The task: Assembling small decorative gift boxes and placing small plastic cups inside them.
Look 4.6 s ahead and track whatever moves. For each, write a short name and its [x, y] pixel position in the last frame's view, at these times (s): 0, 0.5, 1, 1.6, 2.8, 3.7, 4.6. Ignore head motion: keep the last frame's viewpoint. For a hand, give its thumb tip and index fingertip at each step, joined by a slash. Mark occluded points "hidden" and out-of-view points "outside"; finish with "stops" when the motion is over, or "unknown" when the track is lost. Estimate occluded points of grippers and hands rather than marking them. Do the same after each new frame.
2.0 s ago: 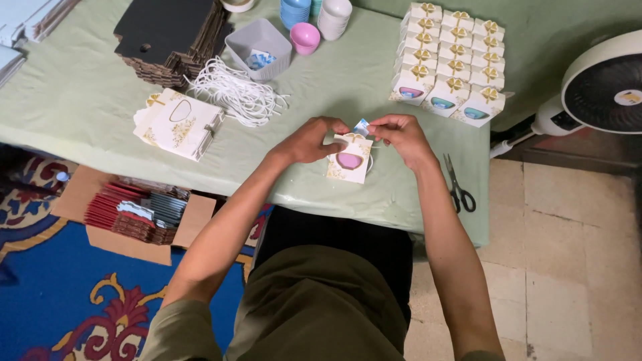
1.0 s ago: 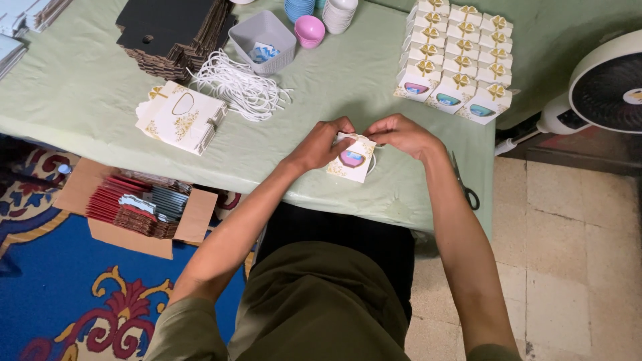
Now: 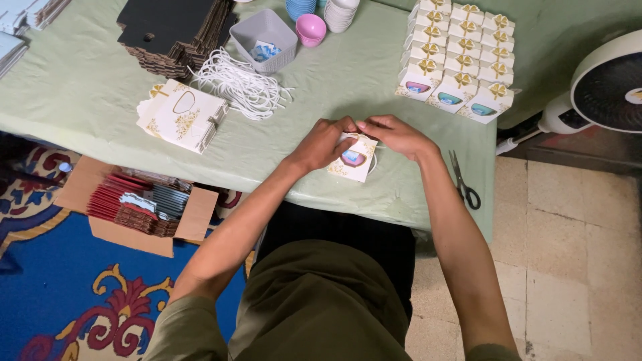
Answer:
white and gold gift box with pink cup inside: [353, 157] [354, 158] [354, 159] [354, 159] [355, 159] [354, 159] [363, 137]
left hand: [354, 138]/[354, 133] [355, 141]/[353, 135] [354, 143]/[353, 134] [355, 145]/[352, 136] [357, 143]/[356, 134] [333, 132]/[332, 146] [336, 132]/[339, 132]
right hand: [358, 125]/[356, 134] [357, 120]/[359, 135] [362, 124]/[363, 136] [361, 124]/[365, 138] [366, 128]/[370, 143] [383, 145]/[384, 142] [390, 136]/[400, 129]

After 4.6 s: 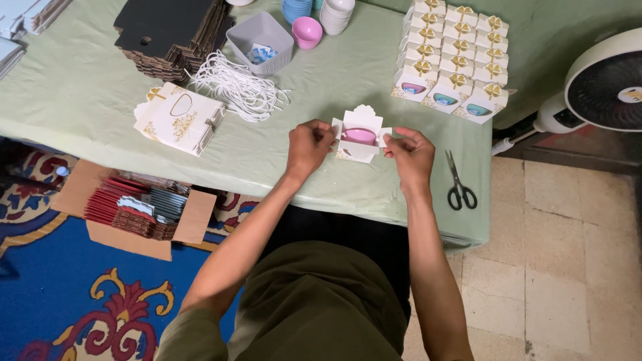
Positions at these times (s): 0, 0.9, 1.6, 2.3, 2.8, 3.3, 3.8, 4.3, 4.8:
left hand: [332, 134]/[335, 133] [351, 135]/[355, 126] [359, 156]/[354, 133] [358, 166]/[354, 135] [351, 155]/[349, 147] [356, 140]/[352, 135] [352, 137]/[338, 124] [364, 150]/[353, 127] [357, 148]/[356, 126]
right hand: [386, 137]/[395, 130] [368, 139]/[376, 134] [367, 150]/[372, 138] [381, 141]/[385, 128] [370, 133]/[377, 115] [371, 136]/[377, 129] [371, 144]/[377, 132] [374, 147]/[378, 130] [374, 128]/[385, 125]

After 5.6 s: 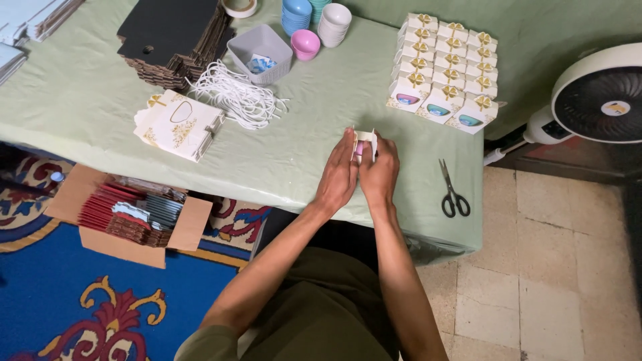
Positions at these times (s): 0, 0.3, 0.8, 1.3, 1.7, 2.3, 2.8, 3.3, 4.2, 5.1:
left hand: [354, 158]/[352, 132] [356, 157]/[355, 131] [358, 159]/[356, 131] [360, 158]/[356, 130] [361, 160]/[357, 131] [357, 160]/[356, 131] [356, 161]/[354, 131] [351, 147]/[358, 128] [357, 144]/[356, 147] [359, 148]/[352, 141]
right hand: [367, 144]/[375, 133] [367, 139]/[369, 138] [365, 139]/[373, 139] [370, 142]/[370, 135] [367, 145]/[372, 130] [362, 139]/[371, 134] [367, 141]/[375, 134] [373, 144]/[372, 138] [371, 164]/[368, 163] [373, 162]/[378, 161]

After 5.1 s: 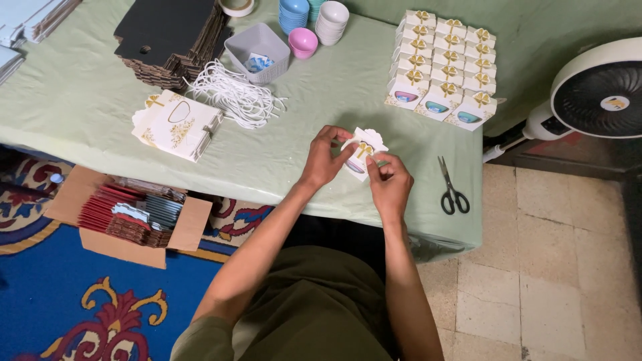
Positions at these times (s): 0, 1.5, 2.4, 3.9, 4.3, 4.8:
left hand: [356, 146]/[349, 139] [352, 144]/[356, 131] [351, 151]/[357, 136] [355, 151]/[355, 144] [372, 159]/[359, 146] [369, 154]/[361, 144]
right hand: [370, 159]/[376, 158] [366, 159]/[374, 149] [374, 142]/[370, 135] [375, 153]/[372, 141] [374, 154]/[369, 142] [370, 152]/[371, 126]

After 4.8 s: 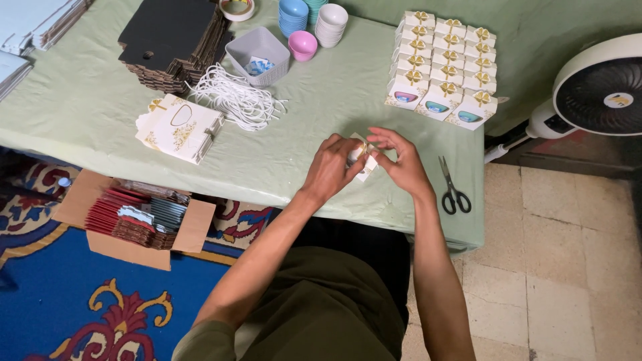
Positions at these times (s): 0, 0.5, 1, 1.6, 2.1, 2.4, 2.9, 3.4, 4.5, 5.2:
left hand: [369, 156]/[362, 146] [367, 155]/[362, 145] [362, 149]/[363, 147] [364, 149]/[362, 150] [363, 149]/[358, 150] [367, 152]/[356, 157] [363, 153]/[360, 158] [363, 151]/[360, 155] [363, 151]/[364, 151] [362, 141]/[361, 151]
right hand: [371, 154]/[371, 128] [371, 156]/[365, 126] [371, 156]/[373, 125] [370, 157]/[373, 129] [367, 163]/[377, 154] [367, 163]/[375, 159] [368, 162]/[375, 161] [368, 162]/[380, 156] [371, 165]/[367, 153] [372, 166]/[365, 156]

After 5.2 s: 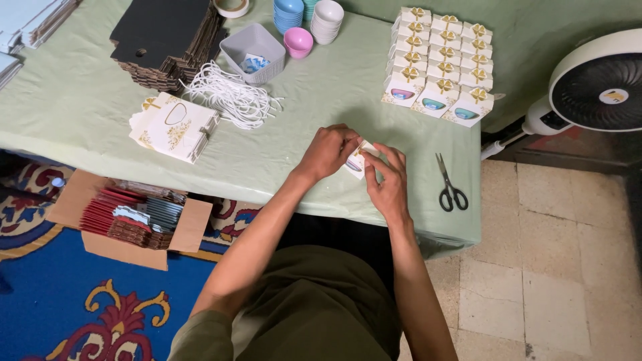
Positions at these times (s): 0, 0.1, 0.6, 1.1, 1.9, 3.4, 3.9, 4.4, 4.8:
left hand: [358, 138]/[357, 149] [358, 141]/[356, 148] [359, 149]/[360, 151] [356, 150]/[354, 153] [350, 150]/[341, 142] [354, 143]/[347, 139] [349, 149]/[341, 147] [349, 147]/[342, 141] [349, 148]/[343, 140]
right hand: [368, 163]/[362, 153] [368, 163]/[361, 153] [370, 149]/[368, 134] [366, 144]/[360, 138] [371, 146]/[364, 143] [370, 149]/[373, 146] [373, 143]/[377, 141] [374, 145]/[378, 148] [375, 150]/[379, 148]

